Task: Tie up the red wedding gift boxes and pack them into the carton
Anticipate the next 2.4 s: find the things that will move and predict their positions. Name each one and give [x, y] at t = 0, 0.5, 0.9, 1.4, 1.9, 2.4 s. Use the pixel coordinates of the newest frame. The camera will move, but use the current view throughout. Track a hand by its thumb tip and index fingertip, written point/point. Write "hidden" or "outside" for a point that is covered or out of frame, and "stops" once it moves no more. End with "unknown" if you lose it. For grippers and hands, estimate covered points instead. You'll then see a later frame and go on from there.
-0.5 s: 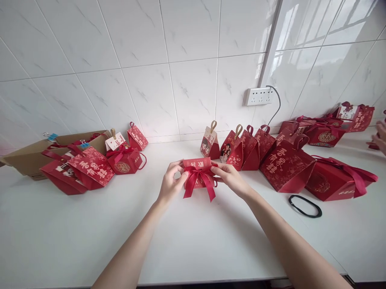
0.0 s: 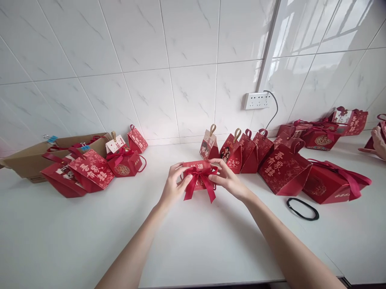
left hand: [190, 174]/[191, 168] [188, 173]/[187, 178] [187, 173]/[185, 180] [185, 173]/[181, 177] [191, 174]/[177, 163] [192, 175]/[178, 165]
right hand: [208, 174]/[209, 166] [210, 169]/[214, 176] [211, 167]/[218, 176] [210, 172]/[209, 165] [204, 194]/[202, 159] [203, 194]/[201, 162]

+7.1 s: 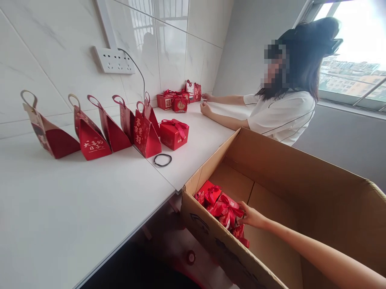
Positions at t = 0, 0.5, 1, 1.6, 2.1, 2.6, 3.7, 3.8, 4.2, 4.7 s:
red gift box with gold round emblem and ribbon bow: hidden hidden hidden hidden hidden outside [37, 161] [31, 163] outside outside
right hand: [240, 220]/[236, 208] [204, 152]/[204, 151] outside [14, 210]/[7, 213] [13, 212]/[4, 212] outside [54, 150]/[61, 154] [51, 153]/[58, 152] [14, 181]/[24, 155] [24, 178]/[29, 155]

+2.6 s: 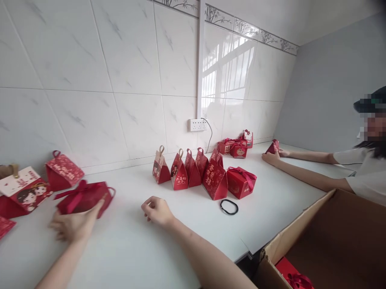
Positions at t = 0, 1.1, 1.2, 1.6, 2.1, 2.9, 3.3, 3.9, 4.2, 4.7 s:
red gift box with gold round emblem and ribbon bow: [86, 201] [163, 182] [161, 183] [149, 189] [151, 189] [151, 187] [152, 187] [152, 188] [154, 187] [153, 190]
left hand: [107, 202]/[60, 210] [153, 216]/[150, 198] [148, 213]/[147, 197] [125, 201]/[133, 195] [132, 198]/[136, 206] [139, 198]/[137, 204] [139, 199]/[138, 204] [139, 199]/[138, 206] [139, 200]/[137, 207] [139, 201]/[137, 209]
right hand: [142, 208]/[142, 207] [175, 179]/[174, 181] [174, 180]/[174, 180] [161, 194]/[164, 179] [163, 193]/[164, 179] [163, 189]/[163, 183] [163, 190]/[163, 184] [163, 190]/[162, 185] [162, 192]/[162, 187] [161, 192]/[161, 189]

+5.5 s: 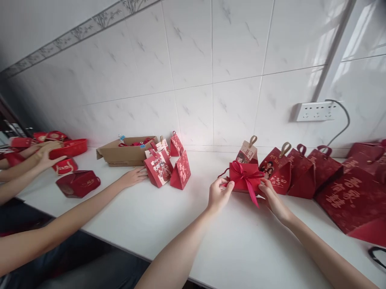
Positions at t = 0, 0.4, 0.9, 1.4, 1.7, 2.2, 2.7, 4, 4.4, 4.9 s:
red gift box with gold round emblem and ribbon bow: [245, 177] [253, 180] [250, 178] [248, 178] [238, 184] [238, 181] [239, 182] [245, 184] stops
left hand: [233, 181]/[230, 186] [237, 186]/[232, 190] [237, 184]/[234, 190] [231, 180]/[232, 186] [227, 176]/[220, 169] [233, 186]/[228, 172] [229, 187]/[225, 194] [230, 177]/[233, 181] [237, 183]/[233, 185] [240, 189]/[237, 191]

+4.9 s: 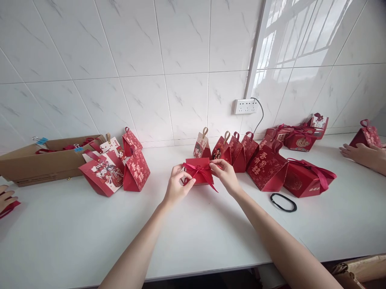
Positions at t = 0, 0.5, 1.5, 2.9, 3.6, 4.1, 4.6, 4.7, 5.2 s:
red gift box with gold round emblem and ribbon bow: [198, 172] [199, 171] [198, 171] [194, 177] [195, 175] [194, 179] [203, 172] [203, 174] [197, 172]
left hand: [193, 179]/[192, 181] [192, 177]/[191, 184] [193, 179]/[184, 185] [187, 168]/[181, 178] [183, 168]/[180, 178] [183, 168]/[182, 172] [182, 170]/[189, 168] [187, 173]/[192, 167] [193, 177]/[188, 166]
right hand: [209, 163]/[211, 163] [210, 163]/[212, 167] [208, 165]/[213, 168] [203, 169]/[211, 174] [207, 165]/[213, 173] [202, 173]/[204, 169] [211, 162]/[205, 169] [213, 160]/[206, 174] [209, 163]/[204, 177]

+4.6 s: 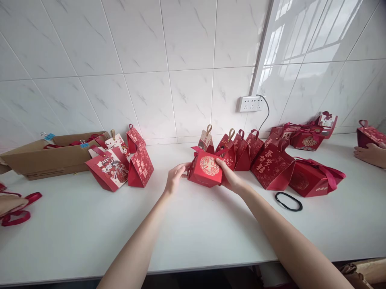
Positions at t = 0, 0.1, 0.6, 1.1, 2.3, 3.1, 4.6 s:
red gift box with gold round emblem and ribbon bow: [206, 169] [206, 171] [201, 169] [200, 174] [200, 180] [201, 180] [204, 182]
left hand: [185, 166]/[192, 164] [191, 170]/[196, 164] [197, 174]/[192, 163] [187, 164]/[188, 167] [192, 175]/[194, 172] [200, 183]/[202, 172] [194, 172]/[194, 167]
right hand: [215, 159]/[209, 166] [217, 157]/[209, 171] [212, 160]/[208, 174] unknown

